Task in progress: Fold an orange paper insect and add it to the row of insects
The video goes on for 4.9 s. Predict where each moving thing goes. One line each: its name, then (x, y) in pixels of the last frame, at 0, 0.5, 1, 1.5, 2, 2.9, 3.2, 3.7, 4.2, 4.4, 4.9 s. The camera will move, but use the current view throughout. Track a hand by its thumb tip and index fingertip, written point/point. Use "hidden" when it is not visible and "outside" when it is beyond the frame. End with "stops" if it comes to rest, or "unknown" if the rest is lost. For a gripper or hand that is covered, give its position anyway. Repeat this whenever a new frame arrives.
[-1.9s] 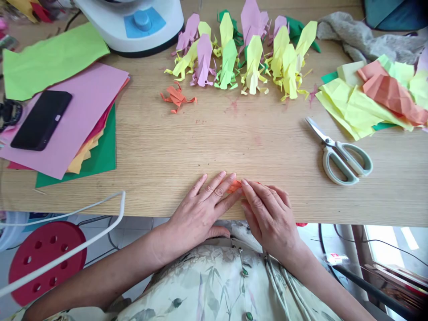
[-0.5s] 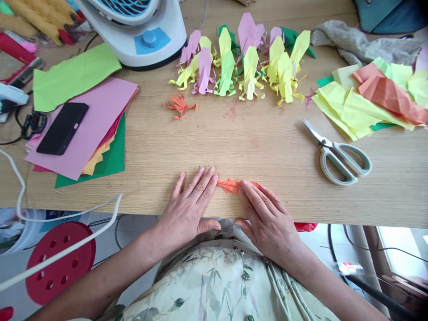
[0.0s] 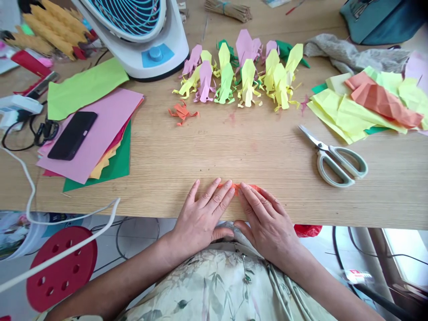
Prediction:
orange origami paper piece: (237, 188) (236, 188) (235, 188) (232, 188) (237, 189) (245, 190) (248, 193) (247, 195) (243, 196) (243, 195) (246, 200)
left hand: (238, 235)/(235, 191) (237, 228)/(232, 188) (240, 228)/(232, 186) (232, 222)/(225, 184) (236, 230)/(235, 189) (242, 239)/(250, 194) (241, 237)/(250, 193) (238, 239)/(249, 196) (231, 238)/(248, 204) (231, 240)/(248, 205) (231, 238)/(252, 214)
right hand: (235, 220)/(238, 190) (233, 220)/(237, 190) (236, 219)/(237, 190) (236, 217)/(238, 190) (239, 216)/(237, 189) (240, 220)/(238, 195) (268, 227)/(266, 210) (270, 225)/(267, 212) (269, 229)/(264, 218) (267, 228)/(263, 218) (266, 225)/(263, 215)

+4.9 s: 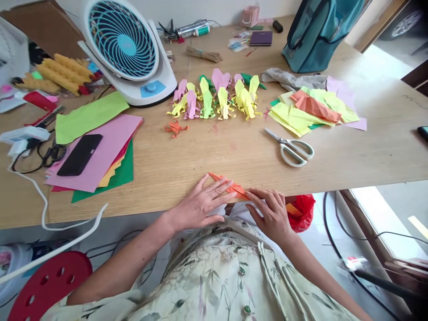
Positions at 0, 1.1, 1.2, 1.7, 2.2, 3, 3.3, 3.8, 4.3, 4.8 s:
left hand: (224, 218)/(237, 195) (223, 212)/(239, 191) (223, 213)/(238, 190) (224, 195)/(237, 182) (225, 203)/(236, 189) (226, 213)/(241, 198) (227, 213)/(242, 200) (227, 209)/(242, 199) (227, 207)/(240, 200) (228, 205)/(239, 198)
right hand: (250, 204)/(245, 194) (247, 207)/(237, 199) (247, 207)/(237, 200) (246, 204)/(240, 200) (243, 204)/(238, 201) (247, 210)/(241, 204) (247, 208)/(243, 207) stops

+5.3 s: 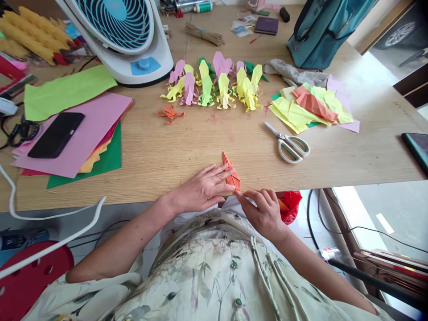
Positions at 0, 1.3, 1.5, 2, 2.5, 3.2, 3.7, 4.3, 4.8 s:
orange origami paper piece: (231, 176) (231, 179) (232, 178) (232, 179) (232, 179) (229, 178) (231, 165) (227, 120) (220, 126)
left hand: (223, 199)/(235, 192) (223, 200)/(236, 178) (224, 203)/(234, 180) (227, 210)/(234, 182) (229, 212)/(233, 183) (221, 180)/(232, 174) (226, 169)/(225, 166) (237, 121)/(228, 120) (228, 122)/(221, 124)
right hand: (244, 203)/(234, 194) (239, 176)/(234, 176) (243, 173)/(231, 171) (239, 167)/(228, 165) (238, 164)/(222, 162) (235, 178)/(234, 173) (230, 171)/(235, 171) (224, 128)/(232, 127) (226, 123)/(227, 124)

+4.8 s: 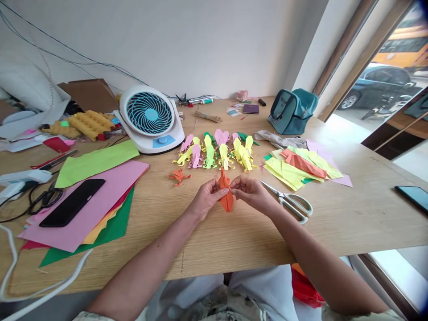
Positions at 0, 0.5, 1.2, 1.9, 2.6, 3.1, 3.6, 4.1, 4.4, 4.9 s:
left hand: (232, 190)/(226, 189) (234, 193)/(226, 191) (233, 197)/(222, 197) (234, 193)/(226, 189) (232, 196)/(233, 186) (231, 196)/(233, 189) (232, 195)/(231, 186) (231, 194)/(231, 191) stops
right hand: (231, 191)/(231, 189) (231, 190)/(231, 190) (231, 188)/(233, 186) (235, 185)/(239, 186) (233, 186)/(237, 188) (233, 184)/(237, 188) (232, 187)/(236, 190) (231, 188)/(235, 190) (231, 187)/(234, 190) (230, 194)/(231, 191)

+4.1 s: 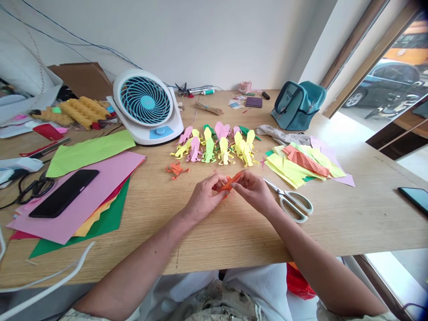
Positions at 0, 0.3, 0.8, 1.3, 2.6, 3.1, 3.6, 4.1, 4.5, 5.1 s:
right hand: (229, 185)/(233, 186) (229, 184)/(233, 186) (229, 190)/(230, 187) (231, 189)/(234, 189) (234, 196)/(228, 198) (233, 194)/(229, 195) (230, 188)/(230, 190) stops

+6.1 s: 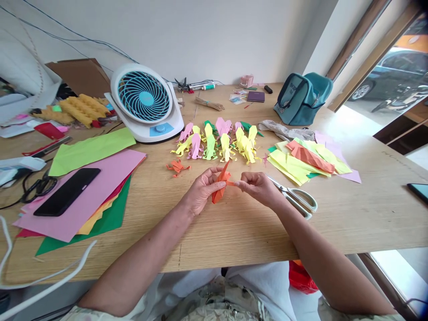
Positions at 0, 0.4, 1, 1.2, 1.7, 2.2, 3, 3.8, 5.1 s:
orange origami paper piece: (221, 182) (221, 180) (226, 185) (228, 185) (228, 186) (226, 183) (226, 185) (221, 181) (231, 193)
left hand: (228, 183)/(224, 169) (229, 180)/(221, 170) (237, 188)/(229, 183) (240, 193)/(230, 184) (236, 188)/(231, 187) (231, 182)/(228, 179) (233, 184)/(228, 181) (230, 181)/(226, 183) (233, 197)/(230, 196)
right hand: (234, 183)/(246, 190) (232, 179)/(229, 180) (230, 183)/(229, 186) (231, 182)/(230, 185) (229, 183)/(231, 186) (229, 183)/(231, 184) (229, 184)/(233, 190) (222, 188)/(227, 194) (232, 203)/(226, 215)

